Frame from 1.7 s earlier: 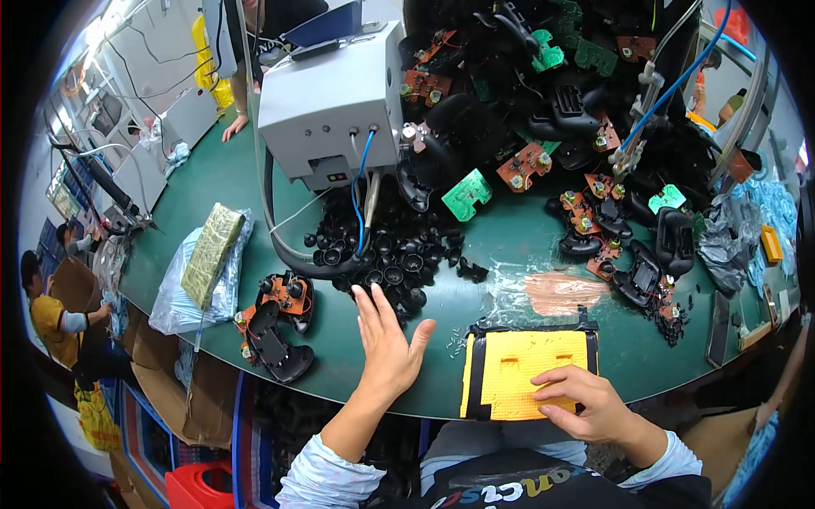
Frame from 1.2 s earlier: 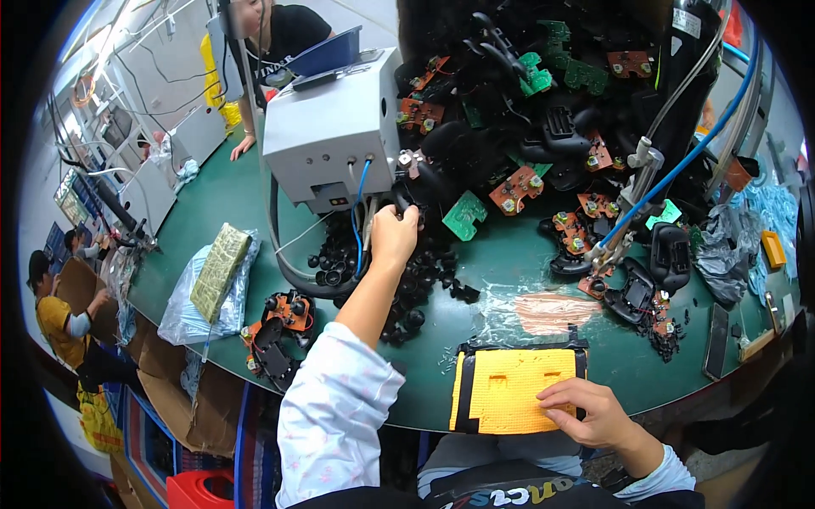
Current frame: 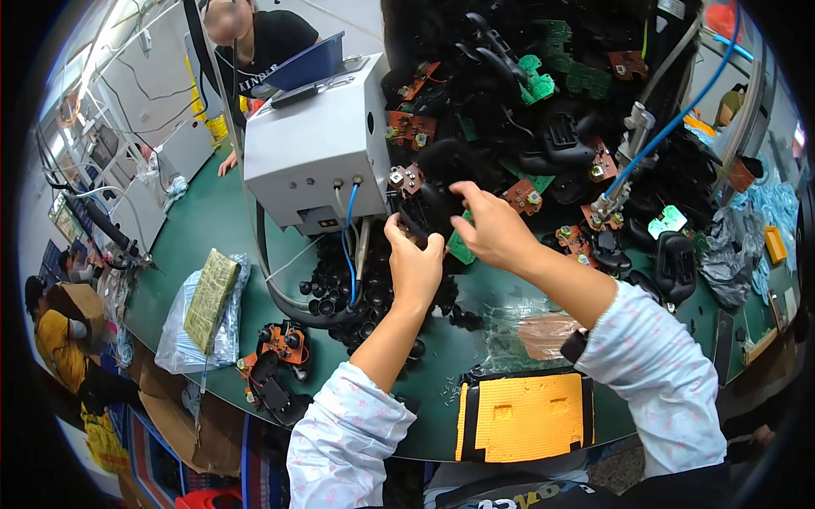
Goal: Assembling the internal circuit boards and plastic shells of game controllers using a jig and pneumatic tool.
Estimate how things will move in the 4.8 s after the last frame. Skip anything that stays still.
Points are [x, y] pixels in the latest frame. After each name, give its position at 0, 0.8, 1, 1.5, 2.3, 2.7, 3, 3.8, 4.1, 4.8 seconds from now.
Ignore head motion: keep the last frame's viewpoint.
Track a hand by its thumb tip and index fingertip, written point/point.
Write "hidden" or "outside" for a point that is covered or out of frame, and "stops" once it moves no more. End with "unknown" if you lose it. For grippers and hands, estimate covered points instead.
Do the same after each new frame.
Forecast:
black controller back shell: hidden [481, 229] [486, 236] [577, 324] [528, 460] [533, 456] [518, 451] [539, 438] [543, 441] [514, 471]
orange circuit board: hidden [511, 286] [510, 300] [493, 355] [521, 424] [522, 419] [503, 415] [505, 439] [512, 423] [525, 417]
small black plastic button: hidden hidden hidden hidden hidden hidden hidden [656, 343] [627, 370] [548, 425]
spare black controller shell: [414, 216] [409, 240] stops
left hand: [433, 238]/[401, 218] [417, 272]/[377, 236] [446, 326]/[412, 273] [496, 385]/[496, 362] [508, 417]/[518, 408] [501, 414]/[512, 404] [491, 422]/[494, 400] [504, 451]/[503, 426] [510, 439]/[506, 416] [525, 432]/[519, 407]
right hand: [453, 222]/[455, 193] [532, 190]/[527, 166] [551, 219]/[538, 188] [596, 361]/[612, 339] [550, 414]/[553, 401] [580, 404]/[588, 382] [539, 459]/[548, 439] [657, 350]/[661, 345] [587, 417]/[586, 412] [552, 432]/[556, 422]

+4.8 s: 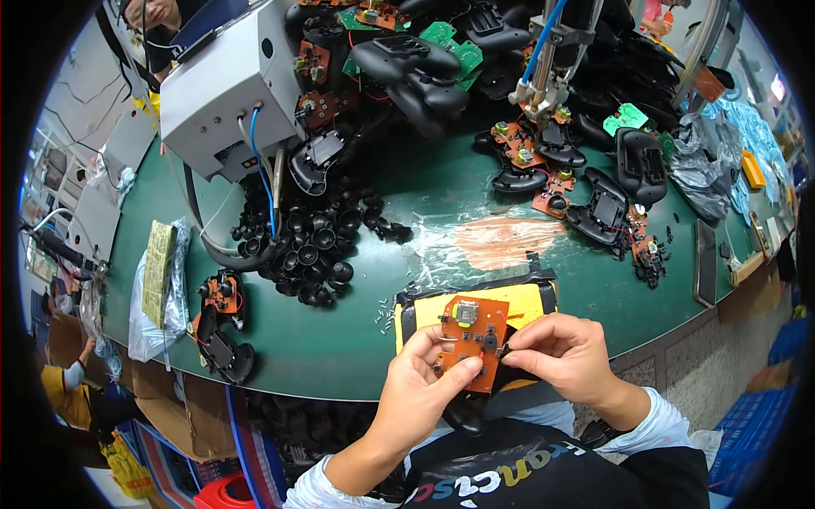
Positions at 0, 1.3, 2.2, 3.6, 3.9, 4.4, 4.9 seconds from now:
black controller back shell: [469, 410] [469, 405] [470, 379] [490, 361] stops
orange circuit board: [472, 341] [486, 330] [488, 347] stops
black thumbstick cap: hidden hidden hidden hidden hidden [342, 274] [336, 302]
small black plastic button: [503, 350] hidden [471, 311] stops
left hand: [474, 359]/[465, 329] [484, 355]/[472, 311] [478, 398]/[446, 373] [469, 391]/[467, 373] [473, 390]/[471, 371] [340, 304]/[336, 283] [339, 311]/[331, 302]
right hand: [510, 358]/[512, 346] [499, 369]/[488, 295] [523, 340]/[530, 309] [520, 361]/[495, 327] [527, 356]/[486, 310] [475, 271]/[446, 261] [547, 313]/[545, 296]

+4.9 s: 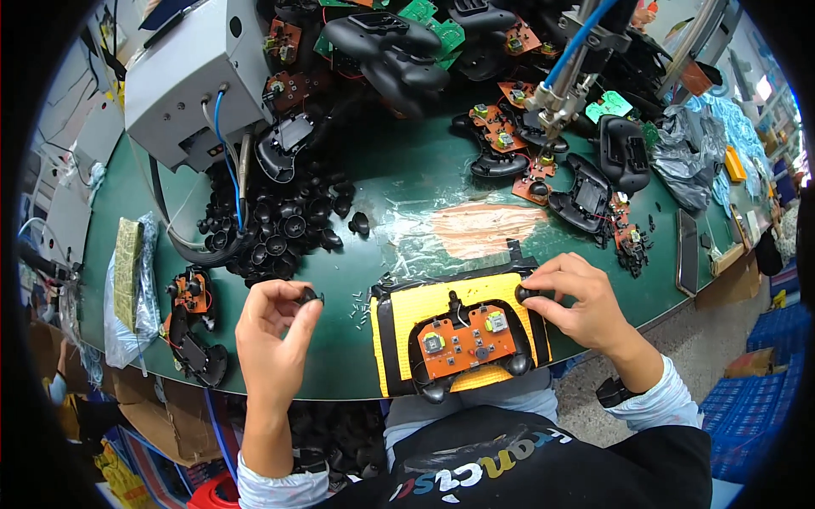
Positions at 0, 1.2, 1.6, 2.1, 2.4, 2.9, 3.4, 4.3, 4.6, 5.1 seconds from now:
black controller front cover: hidden hidden hidden hidden hidden hidden hidden [671, 59] [608, 302] [443, 305]
black thumbstick cap: [309, 298] [436, 346] stops
black thumbstick cap: [525, 294] [495, 323] [500, 326] [506, 329] [503, 327] [499, 322] [499, 322] [499, 322] [499, 322] hidden
left hand: [313, 307]/[303, 297] [432, 356]/[436, 327] [439, 361]/[438, 330] [432, 356]/[430, 336] [424, 353]/[423, 336] [352, 340]/[344, 311] [328, 331]/[327, 317] [328, 366]/[329, 352] [487, 430]/[418, 279] [399, 344]/[398, 303]
right hand: [531, 303]/[529, 286] [510, 334]/[509, 319] [506, 338]/[502, 322] [503, 337]/[498, 322] [485, 341]/[476, 317] [627, 116]/[629, 102] [642, 58]/[644, 52] [700, 78]/[691, 62] [671, 292]/[658, 262] [505, 339]/[507, 250]

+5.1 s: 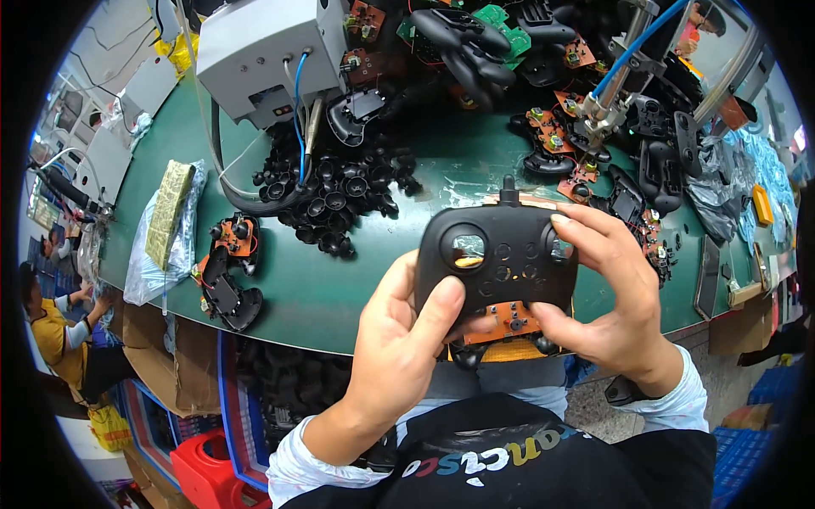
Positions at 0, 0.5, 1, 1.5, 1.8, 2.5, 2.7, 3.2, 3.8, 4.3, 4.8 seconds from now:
black controller back shell: [503, 340] [503, 340] [532, 334] [537, 337] [532, 337] [520, 335] [516, 335] [532, 345] [491, 296] [492, 317] [493, 334]
orange circuit board: [503, 322] [503, 322] [511, 313] [511, 290] hidden hidden hidden hidden hidden hidden hidden
black controller front cover: [497, 261] [560, 254] [564, 255] [523, 302] [501, 318] [507, 316] [518, 320] [530, 354] [481, 302] [485, 325] [488, 345]
left hand: [456, 285]/[457, 254] [459, 354]/[457, 334] [499, 354]/[503, 274] [484, 383]/[441, 248] [477, 380]/[455, 267] [476, 353]/[474, 283] [479, 364]/[486, 294] [500, 368]/[502, 330] [485, 345]/[430, 271] [428, 349]/[432, 312] [475, 369]/[476, 333]
right hand: [542, 309]/[557, 220] [589, 290]/[598, 225] [593, 290]/[602, 223] [564, 332]/[573, 265] [534, 357]/[535, 297] [530, 353]/[537, 295] [522, 360]/[537, 289] [523, 363]/[532, 323] [512, 354]/[524, 291] [504, 354]/[503, 332] [507, 364]/[511, 334]

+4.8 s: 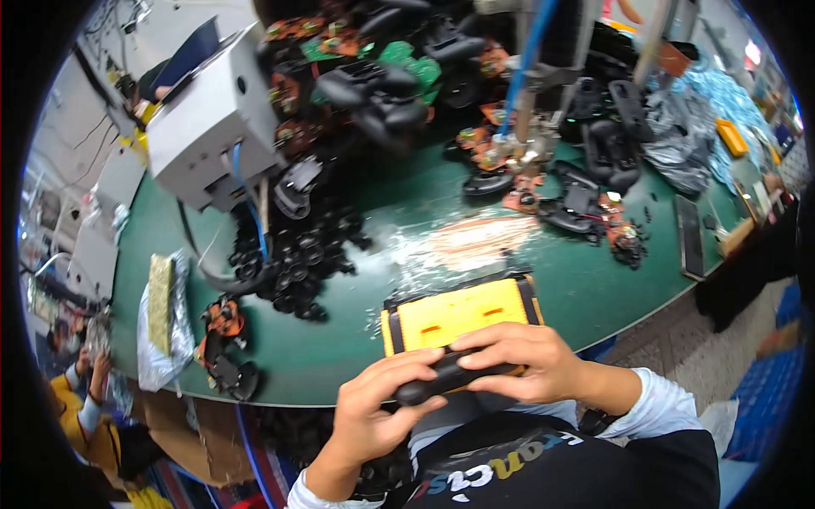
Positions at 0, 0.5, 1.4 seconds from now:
black controller back shell: [448, 369] [436, 357] [470, 322]
black controller front cover: [448, 379] [437, 367] [476, 334]
left hand: [443, 402]/[431, 372] [426, 389]/[410, 361] [466, 363]/[485, 316]
right hand: [475, 390]/[467, 364] [482, 370]/[465, 348] [512, 367]/[498, 358]

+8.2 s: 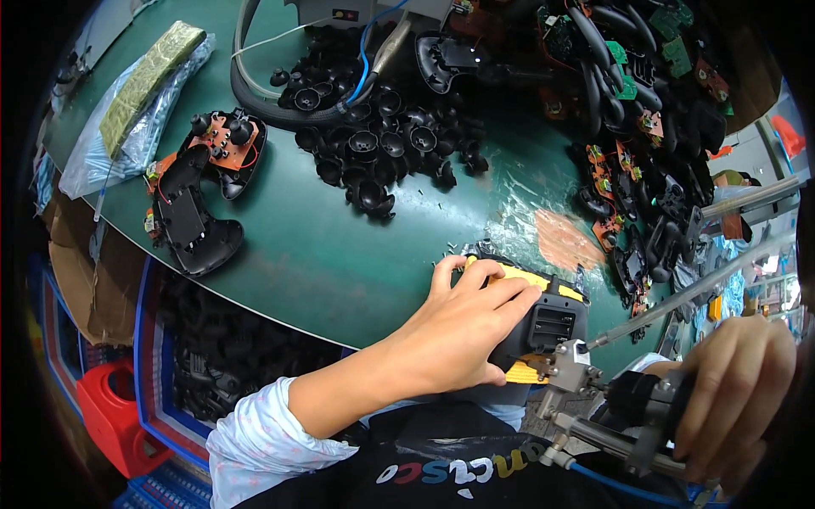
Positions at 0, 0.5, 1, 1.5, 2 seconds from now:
black controller back shell: [541, 324] [555, 315] [583, 325] [562, 357] [496, 319]
black controller front cover: hidden [551, 337] [579, 349] [558, 377] [494, 335]
pneumatic screwdriver with blue hose: [662, 414] [757, 236] [766, 129] stops
left hand: [495, 375]/[540, 289] [513, 357]/[530, 274] [533, 349]/[530, 294] [534, 391]/[533, 347] [470, 351]/[437, 280]

